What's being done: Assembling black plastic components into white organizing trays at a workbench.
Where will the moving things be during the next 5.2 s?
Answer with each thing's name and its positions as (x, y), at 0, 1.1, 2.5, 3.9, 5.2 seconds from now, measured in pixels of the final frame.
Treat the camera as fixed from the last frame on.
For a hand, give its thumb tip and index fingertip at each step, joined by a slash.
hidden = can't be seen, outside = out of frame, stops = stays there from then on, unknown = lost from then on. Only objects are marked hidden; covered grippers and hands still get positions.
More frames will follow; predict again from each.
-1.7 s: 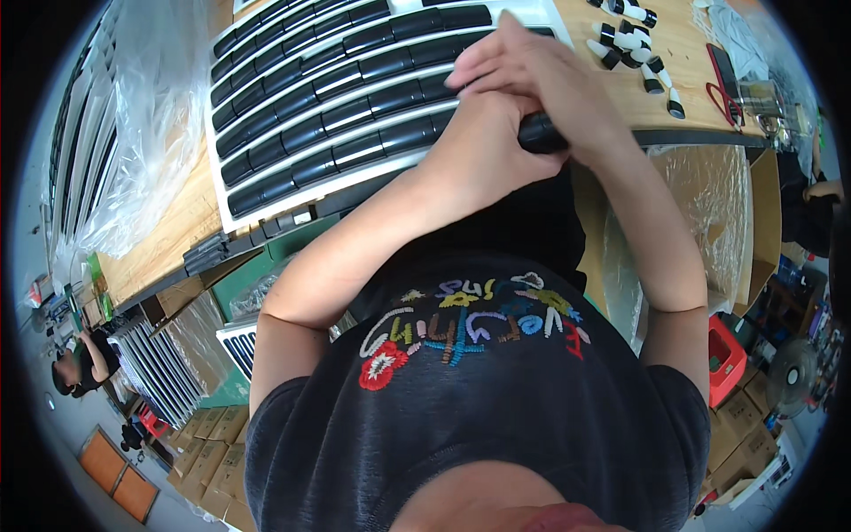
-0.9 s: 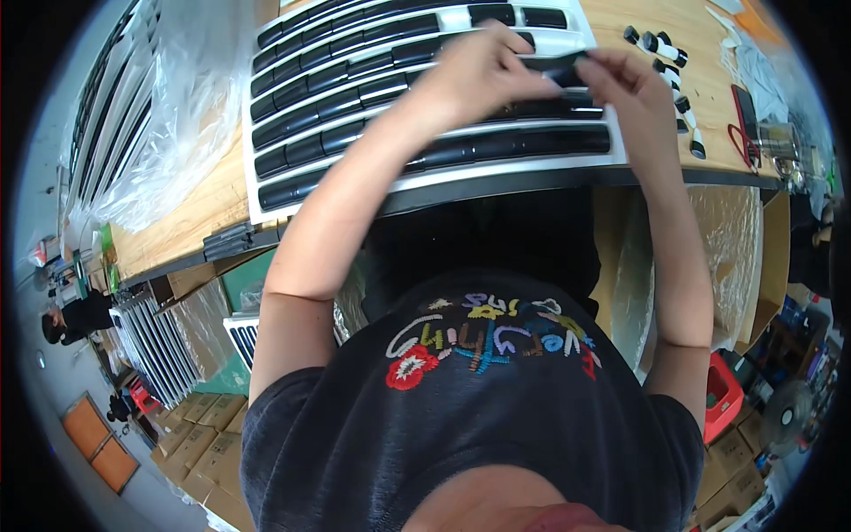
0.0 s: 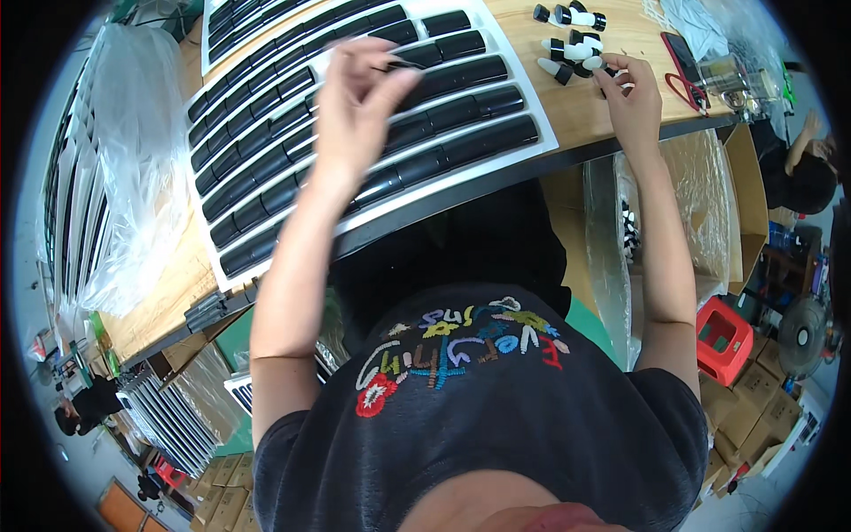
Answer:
black plastic cap: (396, 64) (620, 69) (616, 58) (593, 79) (531, 22)
left hand: (414, 73)/(398, 58) (551, 67)/(550, 59) (563, 97)/(564, 88) (565, 108)/(565, 77) (356, 50)/(374, 33)
right hand: (598, 72)/(605, 57) (617, 73)/(618, 53) (625, 55)/(619, 45) (607, 81)/(595, 61) (551, 25)/(554, 13)

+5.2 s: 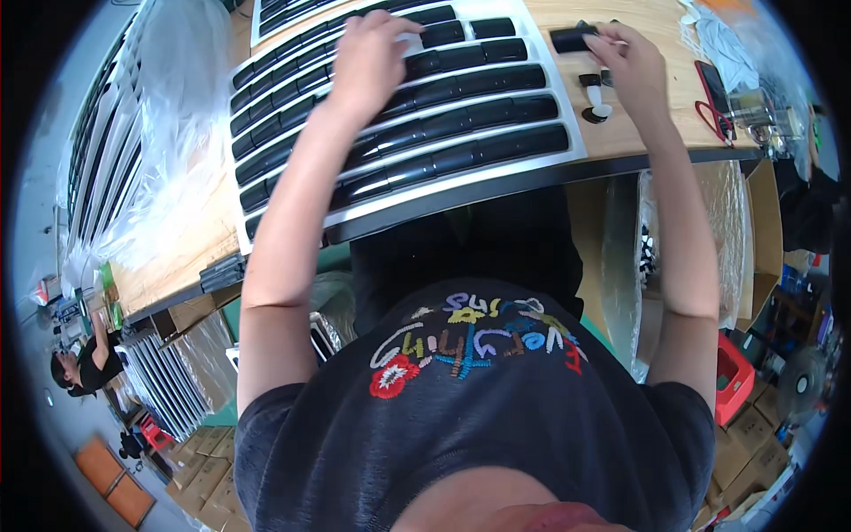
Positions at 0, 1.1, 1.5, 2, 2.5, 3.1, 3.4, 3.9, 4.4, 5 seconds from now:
black plastic cap: (572, 39) (628, 94) (605, 100) (592, 108) (594, 103) (613, 101) (610, 116) (597, 122) (597, 122) (578, 42)
left hand: (406, 43)/(425, 29) (571, 89)/(568, 80) (557, 94)/(558, 80) (558, 94)/(566, 77) (586, 110)/(600, 92) (589, 104)/(592, 86) (590, 120)/(595, 105) (558, 87)/(576, 72) (556, 71)/(567, 59) (328, 60)/(348, 46)
right hand: (590, 44)/(594, 33) (631, 100)/(626, 80) (614, 102)/(607, 80) (598, 108)/(593, 88) (602, 105)/(593, 85) (631, 108)/(625, 89) (632, 122)/(629, 98) (621, 86)/(616, 74) (591, 72)/(599, 73) (595, 39)/(596, 28)

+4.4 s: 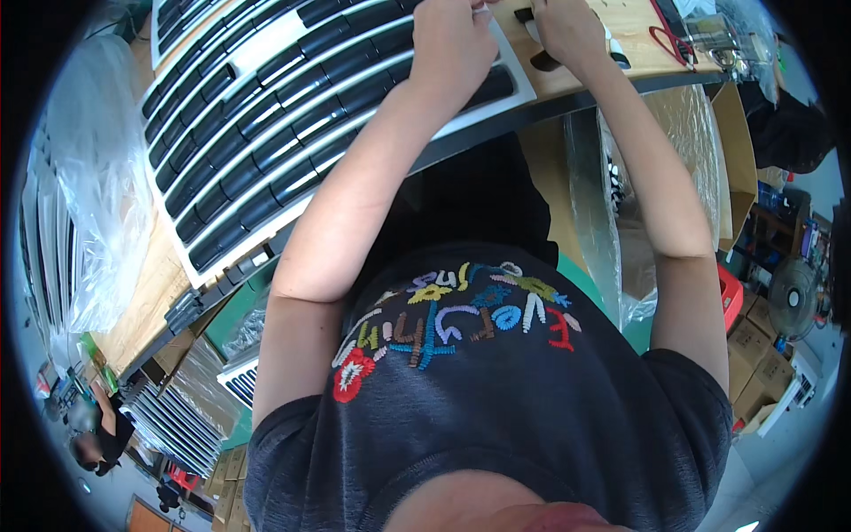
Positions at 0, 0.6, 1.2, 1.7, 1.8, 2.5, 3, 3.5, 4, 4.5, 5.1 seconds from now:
black plastic cap: (545, 60) outside outside outside outside outside outside hidden hidden hidden outside
black plastic cap: (219, 80) (219, 80) (222, 71) (271, 51) (308, 57) (438, 48) (427, 49) (443, 108) (429, 182) (419, 61) outside
white-bristled brush with black base: hidden hidden hidden hidden hidden hidden (498, 11) (489, 97) (481, 175) (454, 46) outside
left hand: (492, 9)/outside (234, 57)/(252, 36) (237, 61)/(240, 54) (291, 37)/(266, 26) (312, 48)/(297, 32) (429, 63)/(426, 36) (440, 61)/(439, 39) (458, 102)/(459, 87) (474, 172)/(480, 143) (455, 51)/(454, 52) outside
right hand: (531, 6)/(541, 6) outside outside outside outside outside (513, 23)/(517, 25) outside/(464, 19) (421, 52)/(381, 126) (464, 16)/(443, 18) outside

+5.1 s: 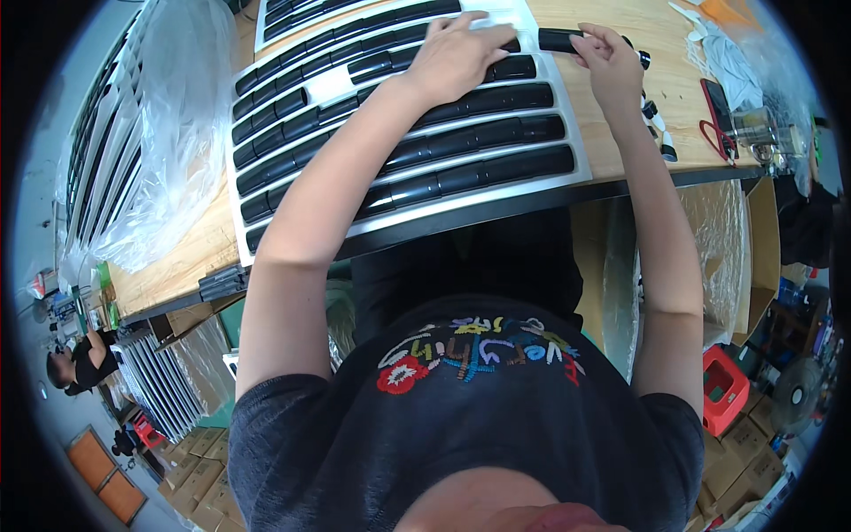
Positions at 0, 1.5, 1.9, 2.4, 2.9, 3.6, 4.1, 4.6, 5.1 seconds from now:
black plastic cap: (497, 44) (457, 50) hidden hidden hidden hidden hidden hidden hidden
black plastic cap: (558, 40) (485, 49) stops
black plastic cap: (291, 102) (516, 137) (493, 138) (502, 177) (509, 211) (504, 90) (551, 36) (537, 43) (506, 48)
black plastic cap: (263, 118) (263, 118) (263, 118) (263, 118) (263, 118) (263, 118) (270, 105) (416, 139) (476, 157)
white-bristled brush with black base: (581, 43) (518, 45) (518, 45) (518, 45) (518, 45) (518, 45) (518, 45) hidden hidden
white-bristled brush with black base: hidden (618, 104) (556, 156) (535, 177) (544, 215) (534, 81) (571, 31) (550, 37) (525, 44)
left hand: (505, 57)/(514, 40) (507, 134)/(513, 117) (501, 138)/(503, 115) (512, 166)/(508, 148) (526, 216)/(523, 188) (386, 93)/(381, 69) (269, 91)/(268, 87) (410, 133)/(405, 117) (465, 151)/(473, 132)
right hand: (573, 36)/(577, 27) (613, 106)/(619, 94) (570, 145)/(552, 127) (551, 139)/(526, 139) (506, 119)/(463, 156) (547, 59)/(549, 51) (563, 20)/(577, 33) (544, 26)/(554, 42) (622, 114)/(632, 106)

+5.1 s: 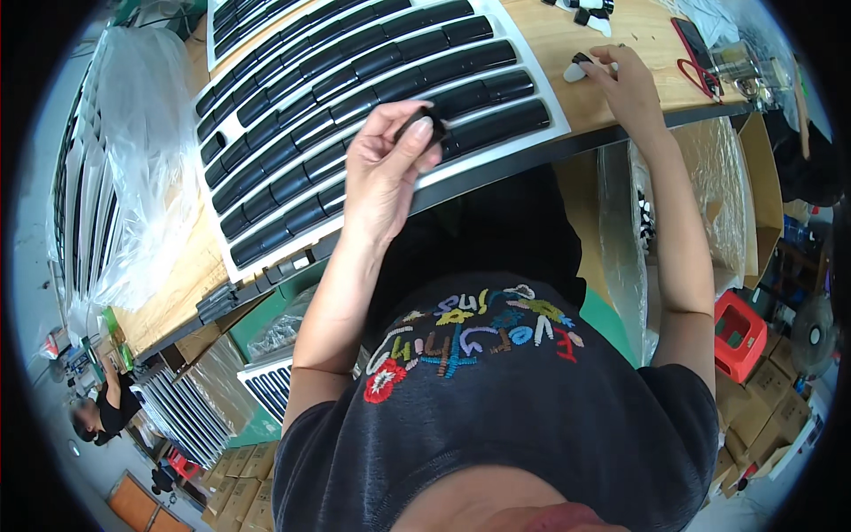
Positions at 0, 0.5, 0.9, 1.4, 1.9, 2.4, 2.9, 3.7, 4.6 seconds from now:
black plastic cap: (422, 129) (433, 118) (419, 148) (436, 194) (401, 104) outside (491, 0) (465, 8) hidden
black plastic cap: (213, 148) (213, 148) (213, 148) (213, 148) (213, 148) (212, 134) (352, 133) (459, 105) (455, 161)
white-bristled brush with black base: (578, 66) (480, 97) (462, 132) (478, 187) (436, 88) outside outside (481, 5) hidden
white-bristled brush with black base: (615, 74) (615, 74) (615, 74) (615, 74) (615, 74) hidden hidden (617, 68) (483, 154)
left hand: (419, 126)/(424, 106) (450, 118)/(449, 99) (451, 140)/(453, 118) (485, 190)/(478, 162) (381, 109)/(363, 93) (214, 133)/(214, 125) (368, 122)/(345, 107) (455, 104)/(459, 81) (481, 159)/(481, 139)
right hand: (587, 63)/(596, 54) (506, 98)/(505, 98) (498, 106)/(497, 124) (459, 74)/(419, 130) (460, 57)/(456, 51) outside outside/(523, 3) (613, 77)/(622, 65) (452, 35)/(422, 92)

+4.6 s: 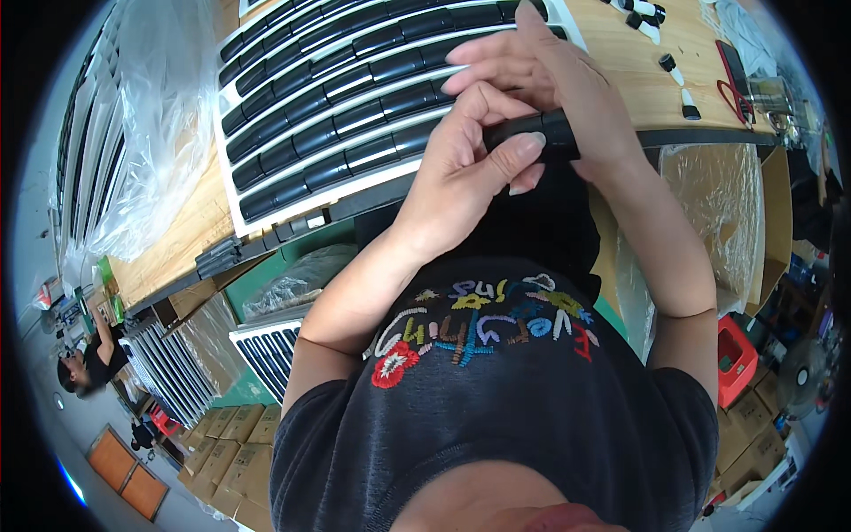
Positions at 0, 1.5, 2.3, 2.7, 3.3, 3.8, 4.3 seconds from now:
black plastic cap: (519, 137) outside outside outside outside hidden hidden
black plastic cap: hidden hidden hidden hidden hidden outside (506, 9)
white-bristled brush with black base: (560, 134) outside hidden hidden hidden hidden hidden
white-bristled brush with black base: (689, 105) (689, 105) (689, 105) (689, 105) (689, 105) (689, 105) (664, 74)
left hand: (534, 141)/(534, 120) (497, 132)/(495, 78) outside outside outside outside (530, 15)/outside
right hand: (522, 8)/(476, 60) outside outside outside outside outside (670, 85)/(675, 74)

